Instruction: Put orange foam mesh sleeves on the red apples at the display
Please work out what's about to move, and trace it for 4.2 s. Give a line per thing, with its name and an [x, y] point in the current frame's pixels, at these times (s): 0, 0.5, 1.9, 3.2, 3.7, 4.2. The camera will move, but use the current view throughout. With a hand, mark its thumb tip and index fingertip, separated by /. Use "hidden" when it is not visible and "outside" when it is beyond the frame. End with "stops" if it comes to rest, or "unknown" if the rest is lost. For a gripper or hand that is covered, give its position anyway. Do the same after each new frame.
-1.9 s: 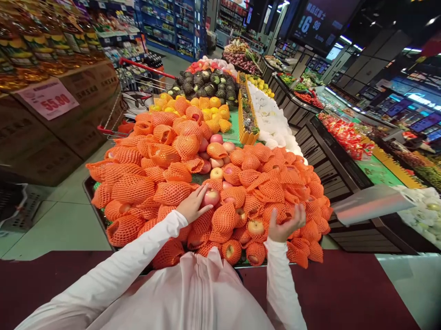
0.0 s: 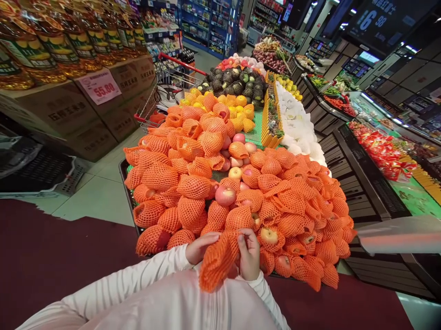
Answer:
red apple: [225, 195] [225, 195] hidden [229, 248] [220, 246] [224, 220]
orange foam mesh sleeve: [218, 261] [230, 213] [224, 228] [228, 246] [221, 247] [224, 220]
right hand: [240, 235]/[238, 234] [236, 199]/[234, 201] unknown

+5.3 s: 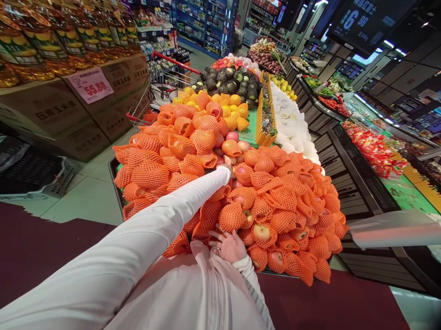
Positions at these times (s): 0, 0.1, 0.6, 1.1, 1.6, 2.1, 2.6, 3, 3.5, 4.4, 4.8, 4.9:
yellowish apple: hidden hidden [223, 145] [228, 203] [224, 205] [218, 210] [214, 220] [214, 224] [211, 237] [208, 241] stops
orange foam mesh sleeve: hidden hidden [285, 198] [285, 198] [285, 198] [285, 198] [285, 198] [299, 206] [304, 222] [229, 224] [219, 225] [218, 237]
left hand: [242, 174]/[238, 167] [238, 179]/[232, 165] [227, 148]/[218, 138] [232, 211]/[223, 191] [227, 218]/[215, 191] [216, 226]/[207, 203] [213, 232]/[209, 214] [217, 238]/[216, 213] [206, 252]/[221, 231] [218, 239]/[219, 232] [213, 230]/[211, 223] [209, 239]/[209, 231]
right hand: [234, 229]/[217, 227] [233, 229]/[216, 226] [232, 229]/[216, 227] [231, 230]/[215, 230] [232, 230]/[218, 229] [240, 246]/[231, 230] [280, 207]/[296, 196] [286, 209]/[319, 203] [287, 232]/[296, 225] [226, 240]/[231, 226] [230, 234]/[232, 232] [231, 239]/[243, 225]

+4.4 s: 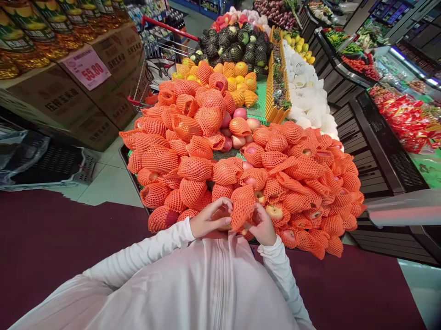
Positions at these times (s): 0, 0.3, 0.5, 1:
orange foam mesh sleeve: [242, 205] [232, 207] [232, 218] [238, 219]
left hand: [232, 220]/[232, 214] [226, 212]/[224, 205] [223, 220]/[222, 213] [217, 215]/[231, 211]
right hand: [239, 221]/[244, 208] [244, 215]/[246, 213] [245, 219]/[256, 206] [259, 222]/[254, 214]

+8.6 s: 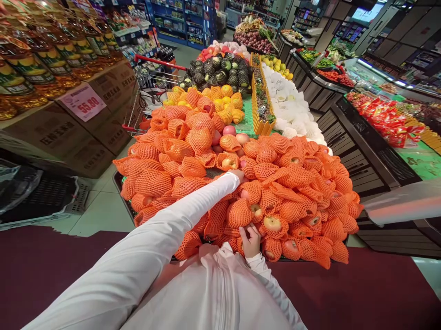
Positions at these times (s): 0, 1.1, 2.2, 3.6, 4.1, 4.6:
orange foam mesh sleeve: hidden hidden [283, 201] [237, 207] [232, 216] [235, 193]
left hand: [247, 180]/[243, 176] [241, 200]/[239, 177] [231, 217]/[238, 197] [215, 212]/[223, 205] [227, 200]/[226, 198] [228, 184]/[229, 185]
right hand: [241, 228]/[239, 233] [235, 233]/[240, 226] [292, 211]/[296, 209] [258, 213]/[252, 209] [238, 216]/[234, 208] [243, 181]/[246, 188]

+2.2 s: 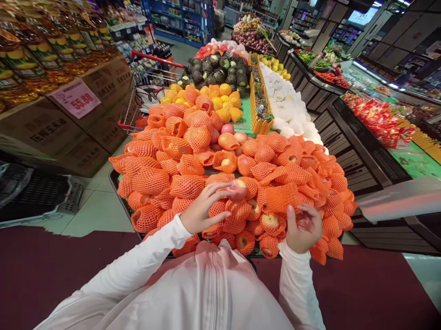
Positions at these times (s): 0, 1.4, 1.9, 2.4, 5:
red apple: [236, 190] [232, 187] [232, 187] hidden [237, 219]
orange foam mesh sleeve: [281, 198] [236, 204] [231, 213] [233, 190] [234, 220]
left hand: [230, 214]/[237, 194] [215, 209]/[222, 202] [226, 197]/[225, 195] [227, 182]/[228, 183] [239, 240]/[230, 203]
right hand: [289, 207]/[294, 206] [257, 210]/[251, 206] [237, 212]/[233, 205] [242, 179]/[244, 185] [237, 229]/[243, 218]

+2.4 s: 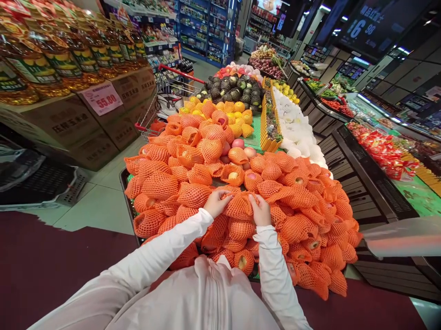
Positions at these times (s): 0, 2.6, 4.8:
orange foam mesh sleeve: [239, 205] [238, 238] hidden
left hand: [234, 196]/[234, 197] [241, 261]/[236, 220] [245, 162]/[244, 140]
right hand: [249, 195]/[250, 202] [238, 247]/[246, 235] unknown

